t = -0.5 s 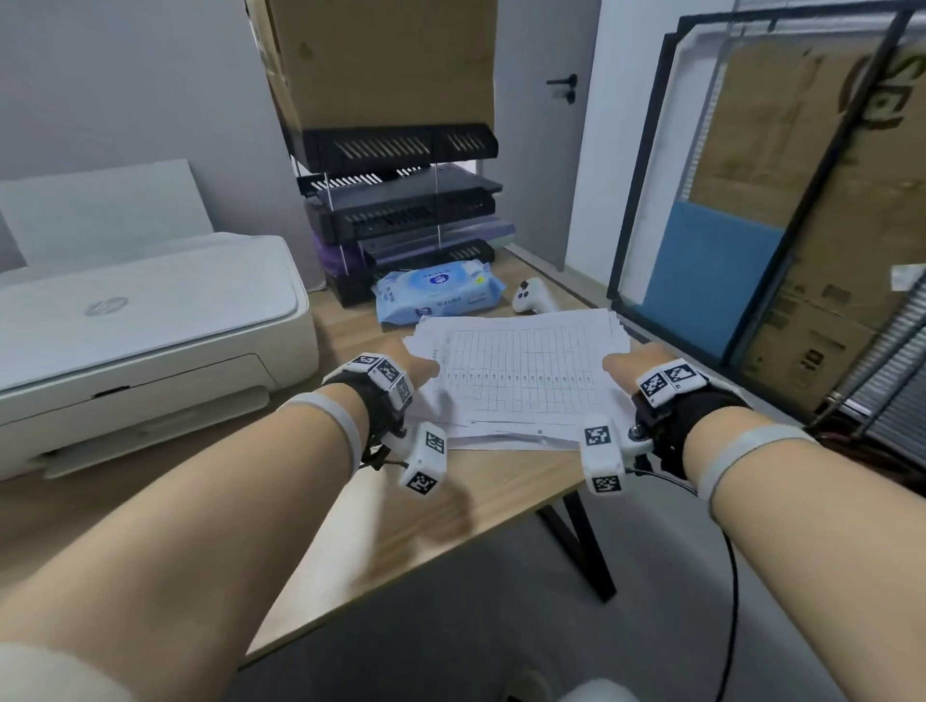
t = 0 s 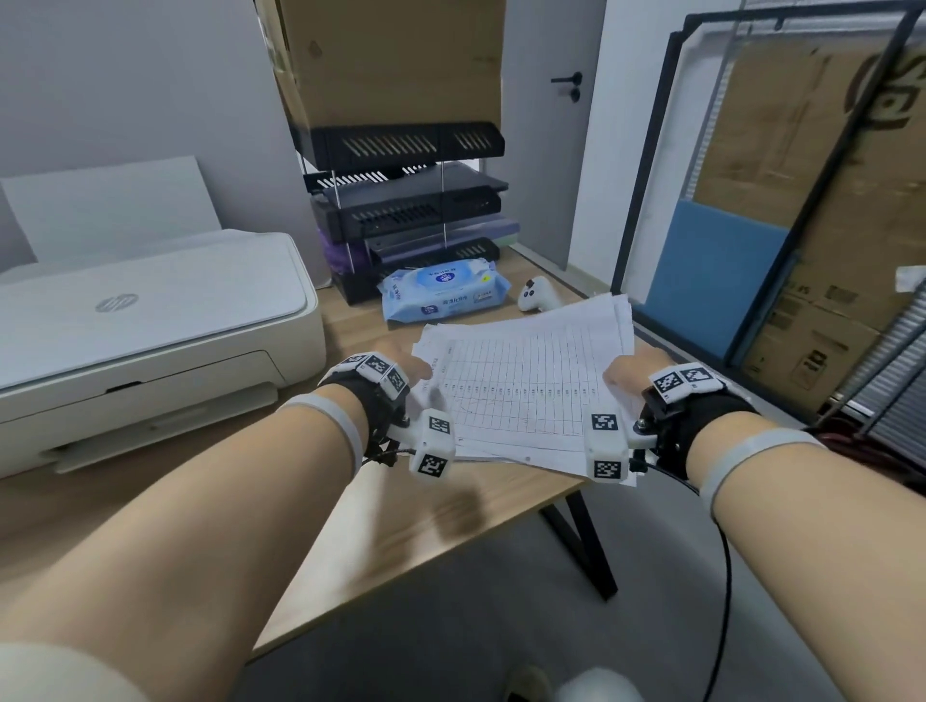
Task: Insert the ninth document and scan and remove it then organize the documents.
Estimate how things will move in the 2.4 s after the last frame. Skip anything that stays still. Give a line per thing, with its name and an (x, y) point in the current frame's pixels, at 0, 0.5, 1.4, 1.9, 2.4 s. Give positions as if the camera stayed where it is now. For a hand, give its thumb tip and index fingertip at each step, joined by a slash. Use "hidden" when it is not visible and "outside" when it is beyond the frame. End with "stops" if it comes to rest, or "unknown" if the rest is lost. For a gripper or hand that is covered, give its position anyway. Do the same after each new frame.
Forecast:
stack of printed paper documents: (527, 385) (417, 326) (129, 415) (149, 453) (135, 443)
left hand: (432, 372)/(404, 358) (312, 337)/(297, 346) outside outside outside
right hand: (620, 376)/(615, 381) (524, 323)/(527, 300) (274, 381)/(272, 344) (286, 395)/(306, 353) (277, 391)/(272, 364)

